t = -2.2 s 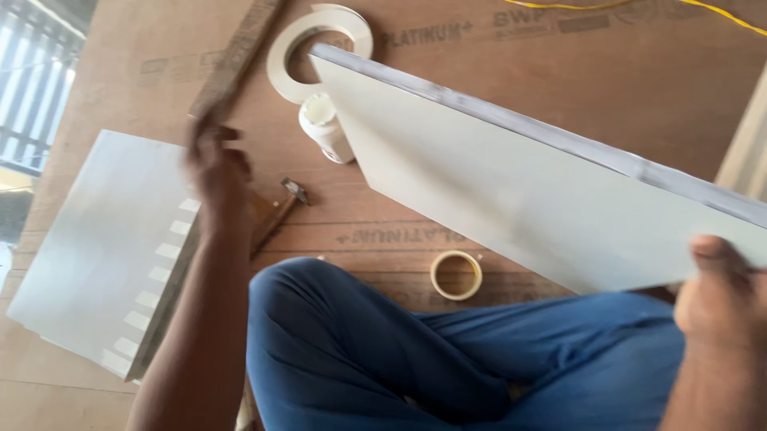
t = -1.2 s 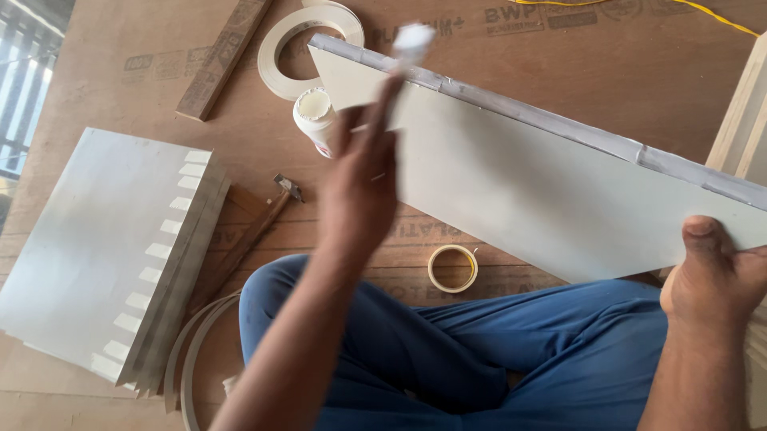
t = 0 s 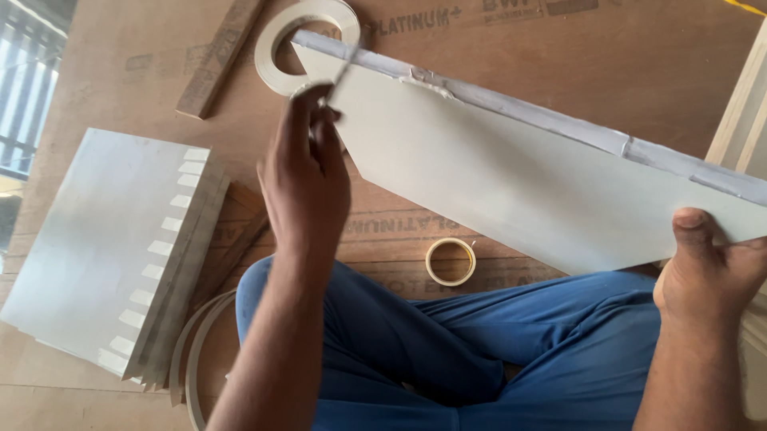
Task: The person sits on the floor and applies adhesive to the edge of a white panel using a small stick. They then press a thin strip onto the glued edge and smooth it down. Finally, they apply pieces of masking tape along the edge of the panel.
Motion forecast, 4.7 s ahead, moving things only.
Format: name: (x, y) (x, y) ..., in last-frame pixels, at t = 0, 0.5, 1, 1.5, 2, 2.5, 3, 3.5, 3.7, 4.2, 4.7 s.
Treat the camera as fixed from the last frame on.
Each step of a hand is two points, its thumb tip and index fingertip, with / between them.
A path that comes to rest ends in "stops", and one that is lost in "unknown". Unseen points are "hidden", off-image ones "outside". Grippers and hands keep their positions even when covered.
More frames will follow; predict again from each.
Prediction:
white laminated panel: (527, 171) (528, 173) (527, 173) (516, 160) (513, 174) (485, 166) (476, 163) (501, 170) (517, 169) (517, 181) (514, 183)
small flat glue stick: (344, 72) (470, 130) (423, 110) (582, 145) (488, 122) (666, 173) (695, 201) (360, 57) (407, 102) (376, 96) (356, 95)
left hand: (327, 122)/(328, 102) (415, 168)/(427, 131) (396, 173)/(412, 126) (522, 220)/(549, 163) (469, 196)/(477, 140) (617, 268)/(654, 202) (624, 290)/(666, 212) (367, 137)/(367, 82) (393, 169)/(401, 119) (339, 145)/(363, 110) (311, 135)/(332, 98)
right hand: (680, 218)/(701, 190) (675, 217)/(692, 195) (673, 220)/(692, 198) (664, 220)/(682, 197) (658, 218)/(667, 199) (643, 216)/(656, 199) (635, 216)/(647, 202) (651, 219)/(660, 203) (660, 221)/(673, 204) (660, 225)/(679, 197) (659, 228)/(678, 199)

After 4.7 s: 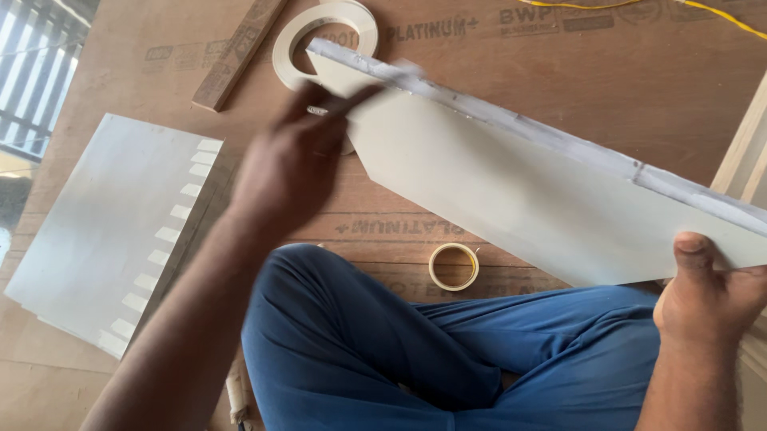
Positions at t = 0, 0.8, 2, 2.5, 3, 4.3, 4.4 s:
white laminated panel: (533, 186) (537, 177) (535, 178) (535, 177) (533, 175) (532, 168) (552, 183)
small flat glue stick: (383, 84) (297, 44) (322, 47) (350, 71) (278, 86) (303, 103) (303, 103)
left hand: (334, 122)/(359, 85) (287, 82)/(307, 45) (301, 81)/(319, 44) (329, 123)/(343, 75) (263, 110)/(268, 102) (531, 125)/(443, 64) (576, 138)/(485, 69)

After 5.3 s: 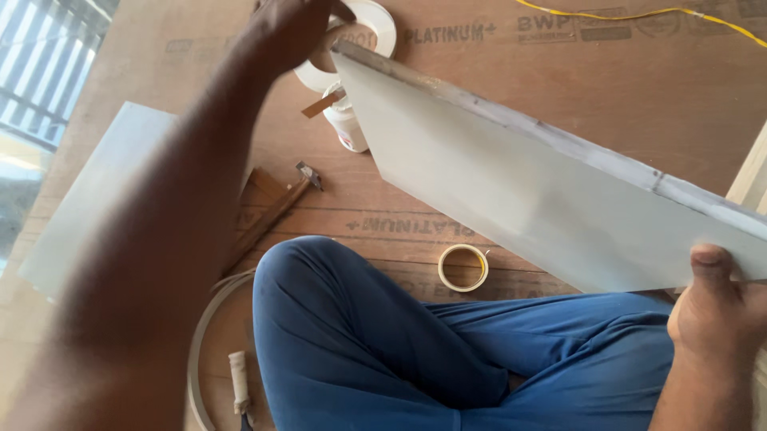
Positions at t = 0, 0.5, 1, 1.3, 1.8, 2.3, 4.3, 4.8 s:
white laminated panel: (551, 186) (548, 191) (545, 186) (558, 195) (549, 197) (553, 180) (544, 164) (543, 163)
thin edge banding strip: (199, 292) (199, 292) (199, 292) (199, 292) (199, 292) (199, 292) (199, 292) (231, 279)
right hand: (697, 252)/(711, 225) (691, 256)/(710, 233) (689, 248)/(709, 233) (691, 246)/(707, 235) (686, 246)/(698, 238) (691, 243)/(710, 232) (717, 240)/(747, 205) unknown

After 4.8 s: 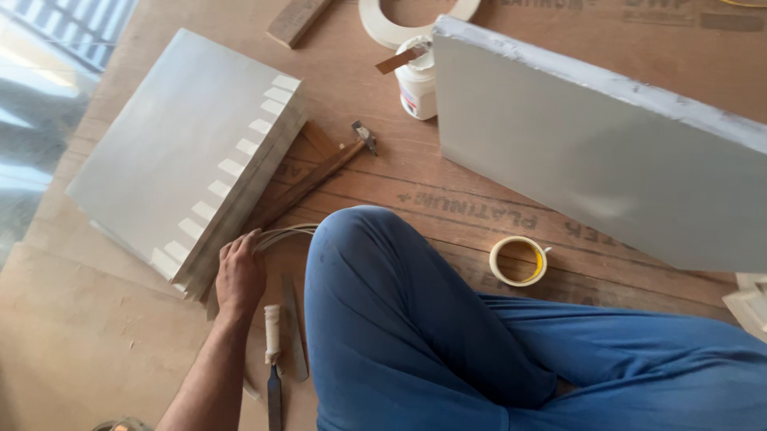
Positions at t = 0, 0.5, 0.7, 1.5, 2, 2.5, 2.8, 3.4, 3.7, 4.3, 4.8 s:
white laminated panel: (656, 163) (650, 161) (678, 161) (735, 174) (702, 169) (661, 156) (644, 150) (643, 155) (646, 158) (636, 154) (644, 157)
thin edge banding strip: (266, 235) (286, 199) (320, 131) outside outside outside outside (764, 91) outside (757, 104) outside
left hand: (257, 252)/(257, 229) (256, 213)/(258, 206) (220, 164)/(216, 151) outside (525, 52)/outside (472, 20)/outside (461, 14)/outside (454, 25)/outside (452, 26)/(459, 3) (437, 27)/(443, 6) (540, 118)/(545, 10)

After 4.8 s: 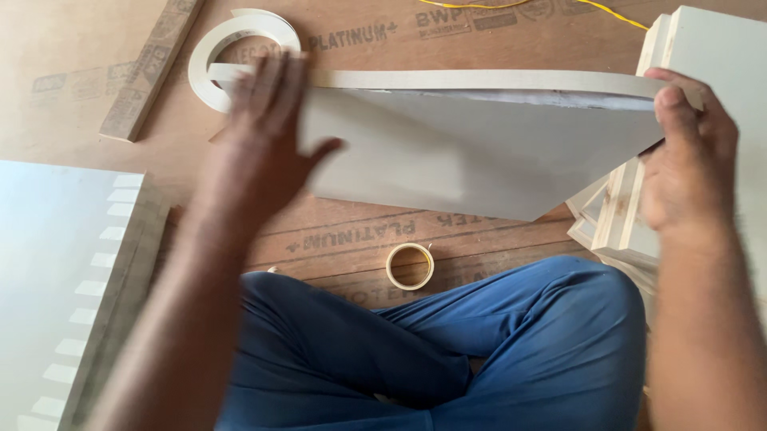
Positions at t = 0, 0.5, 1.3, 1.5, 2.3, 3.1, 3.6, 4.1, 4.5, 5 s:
white laminated panel: (431, 146) (388, 138) (445, 147) (440, 150) (409, 141) (430, 149) (433, 148) (440, 142) (454, 139) (442, 137)
thin edge banding strip: (449, 79) (418, 78) (482, 88) (474, 93) (438, 89) (442, 86) (439, 88) (447, 80) (470, 83) (458, 77)
left hand: (347, 139)/(304, 55) (513, 144)/(507, 72) (470, 98)/(471, 74) (468, 97)/(472, 75) (528, 159)/(533, 80) (315, 144)/(261, 65) (262, 101)/(241, 47) (237, 87)/(233, 57) (238, 87)/(236, 59) (318, 132)/(285, 44)
right hand: (675, 95)/(660, 74) (695, 84)/(662, 78) (588, 118)/(647, 63) (452, 159)/(491, 83) (548, 157)/(587, 78) (550, 148)/(595, 86) (561, 146)/(594, 86) (633, 130)/(641, 86) (672, 124)/(658, 112) (610, 153)/(658, 64)

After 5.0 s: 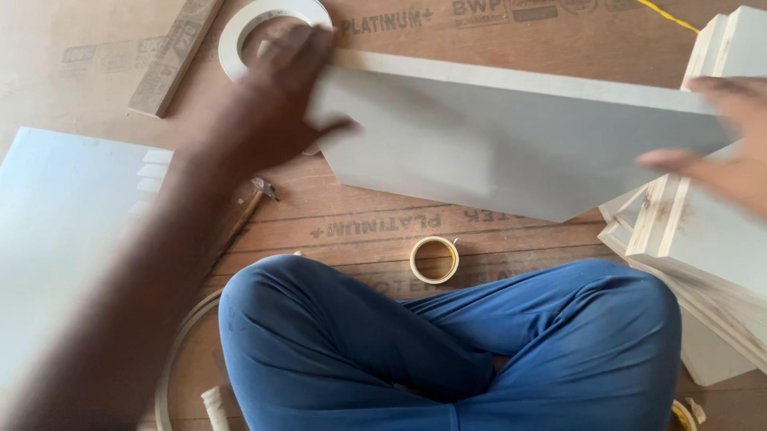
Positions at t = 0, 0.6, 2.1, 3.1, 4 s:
white laminated panel: (479, 138) (476, 135) (478, 138) (471, 139) (458, 135)
thin edge banding strip: (503, 78) (498, 73) (507, 82) (497, 80) (456, 74)
masking tape roll: (434, 260) (434, 260) (434, 260) (434, 260) (431, 237)
left hand: (355, 123)/(333, 30) (385, 135)/(349, 34) (295, 72)/(296, 48) (345, 121)/(317, 39) (448, 246)/(434, 240)
right hand: (645, 166)/(705, 80) (605, 161)/(671, 70) (716, 125)/(721, 102) (615, 153)/(669, 71) (459, 116)/(476, 78)

